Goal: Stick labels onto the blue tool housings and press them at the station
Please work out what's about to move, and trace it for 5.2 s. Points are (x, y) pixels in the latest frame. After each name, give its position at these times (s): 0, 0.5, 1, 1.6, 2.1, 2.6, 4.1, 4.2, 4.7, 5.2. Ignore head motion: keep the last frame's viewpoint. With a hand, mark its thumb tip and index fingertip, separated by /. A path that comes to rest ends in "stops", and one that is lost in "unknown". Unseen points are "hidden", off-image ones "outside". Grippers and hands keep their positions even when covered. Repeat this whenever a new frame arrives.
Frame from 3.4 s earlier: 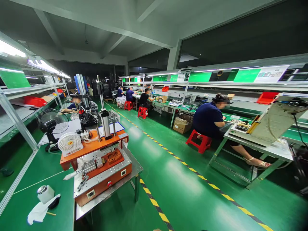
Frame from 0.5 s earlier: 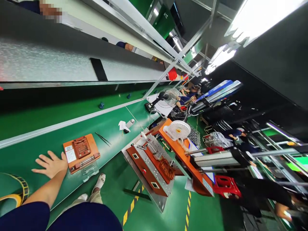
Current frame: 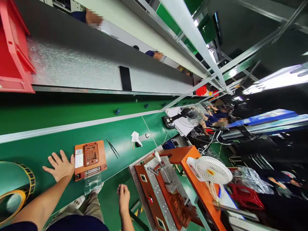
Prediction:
blue tool housing: (117, 112) (117, 112) (108, 120) (85, 172) (92, 162) (93, 154) stops
black tweezers: (113, 148) (113, 148) (113, 148) (113, 148) (113, 148) (113, 148) (111, 146) (103, 150) (81, 153) (74, 151)
yellow roll of dark labels: (14, 196) (14, 196) (14, 196) (14, 196) (14, 196) (14, 196) (32, 196) (32, 200) (23, 206) (22, 207)
left hand: (73, 155)/(62, 151) (75, 156)/(63, 150) (73, 155)/(63, 151) (82, 165)/(92, 166) (75, 176)/(76, 170) (85, 193)/(87, 187) (40, 168)/(35, 161) (42, 171)/(38, 164) (47, 177)/(45, 174) (48, 175)/(48, 177)
right hand: (122, 180)/(118, 187) (117, 116)/(119, 113) (109, 116)/(110, 115) (85, 171)/(83, 162) (90, 171)/(91, 152) (92, 163)/(90, 148) (105, 152)/(105, 150) (98, 155)/(97, 154) (72, 160)/(73, 156) (65, 157)/(67, 154)

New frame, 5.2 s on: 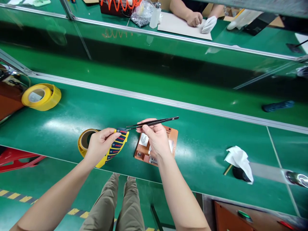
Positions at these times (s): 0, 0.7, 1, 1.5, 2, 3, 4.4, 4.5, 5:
black tweezers: (152, 123) (169, 123) (181, 129) (200, 139) (199, 139) (199, 138) (197, 145) stops
yellow roll of dark labels: (96, 148) (97, 142) (101, 142) (97, 139) stops
clear hinged jig cover: (152, 154) (152, 154) (152, 154) (152, 154) (152, 154) (152, 154) (155, 175) (158, 175) (158, 175)
left hand: (119, 134)/(118, 136) (131, 128)/(129, 131) (138, 123)/(134, 127) (154, 154)/(158, 147) (158, 168)/(165, 157) (158, 165)/(170, 152) (146, 184)/(156, 181) (147, 178)/(155, 170) (146, 168)/(154, 156)
right hand: (143, 124)/(143, 122) (154, 125)/(155, 123) (167, 129)/(167, 128) (185, 139)/(184, 139) (183, 141)/(183, 139) (182, 140)/(181, 139) (180, 154)/(175, 144) (175, 155)/(167, 146) (168, 150)/(162, 143)

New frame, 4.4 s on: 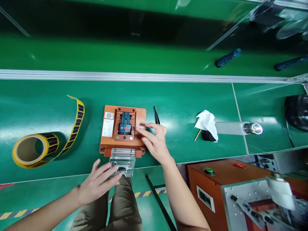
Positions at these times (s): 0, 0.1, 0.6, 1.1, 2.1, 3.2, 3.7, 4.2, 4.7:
blue tool housing: (125, 124) (125, 124) (125, 124) (125, 122) hidden hidden hidden hidden outside
left hand: (114, 178)/(121, 173) (114, 172)/(116, 164) (113, 161)/(113, 148) (112, 160)/(113, 148) unknown
right hand: (144, 136)/(139, 127) (137, 140)/(129, 132) (131, 135)/(124, 129) (127, 136)/(121, 130) unknown

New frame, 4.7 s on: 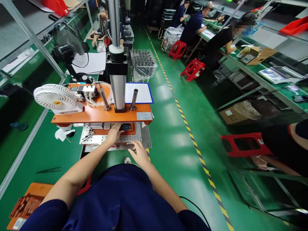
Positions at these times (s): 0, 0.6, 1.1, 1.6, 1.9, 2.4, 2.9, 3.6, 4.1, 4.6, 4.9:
blue tool housing: (19, 126) (19, 126) (19, 126) (19, 126) (19, 126) (19, 126) (19, 136) outside outside (34, 207) (34, 205)
clear hinged jig cover: (57, 214) (57, 214) (57, 214) (57, 214) (57, 214) (57, 214) (57, 214) (57, 214) (57, 214) (66, 208) (50, 211)
left hand: (123, 131)/(123, 126) (115, 128)/(111, 124) (81, 133)/(84, 137) (36, 184)/(36, 182) outside outside (40, 227)/outside outside/(12, 230) outside (61, 222)/(57, 224) outside
right hand: (130, 149)/(130, 141) (147, 133)/(145, 134) unknown

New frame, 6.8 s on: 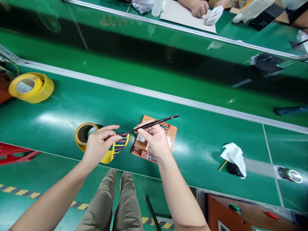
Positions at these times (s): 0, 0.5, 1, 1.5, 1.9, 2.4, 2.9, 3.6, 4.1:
black tweezers: (152, 124) (193, 132) (195, 135) (195, 135) (195, 135) (215, 144) (184, 139) (189, 142) (189, 142)
yellow roll of dark labels: (96, 141) (89, 134) stops
clear hinged jig cover: (153, 153) (153, 153) (153, 153) (153, 153) (153, 153) (153, 153) (149, 179) (150, 171) (150, 171)
left hand: (120, 135)/(118, 140) (129, 127)/(125, 115) (156, 164)/(163, 155) (155, 163)/(162, 154) (156, 161)/(165, 148) (159, 160)/(168, 139) (149, 187)/(155, 193) (142, 162)/(149, 150) (141, 162)/(148, 150)
right hand: (138, 130)/(140, 126) (176, 134)/(176, 132) (182, 138)/(181, 137) (181, 138)/(181, 137) (182, 138)/(181, 136) (205, 139)/(203, 139) (186, 147)/(187, 139) (166, 145)/(160, 138) (156, 144)/(165, 137)

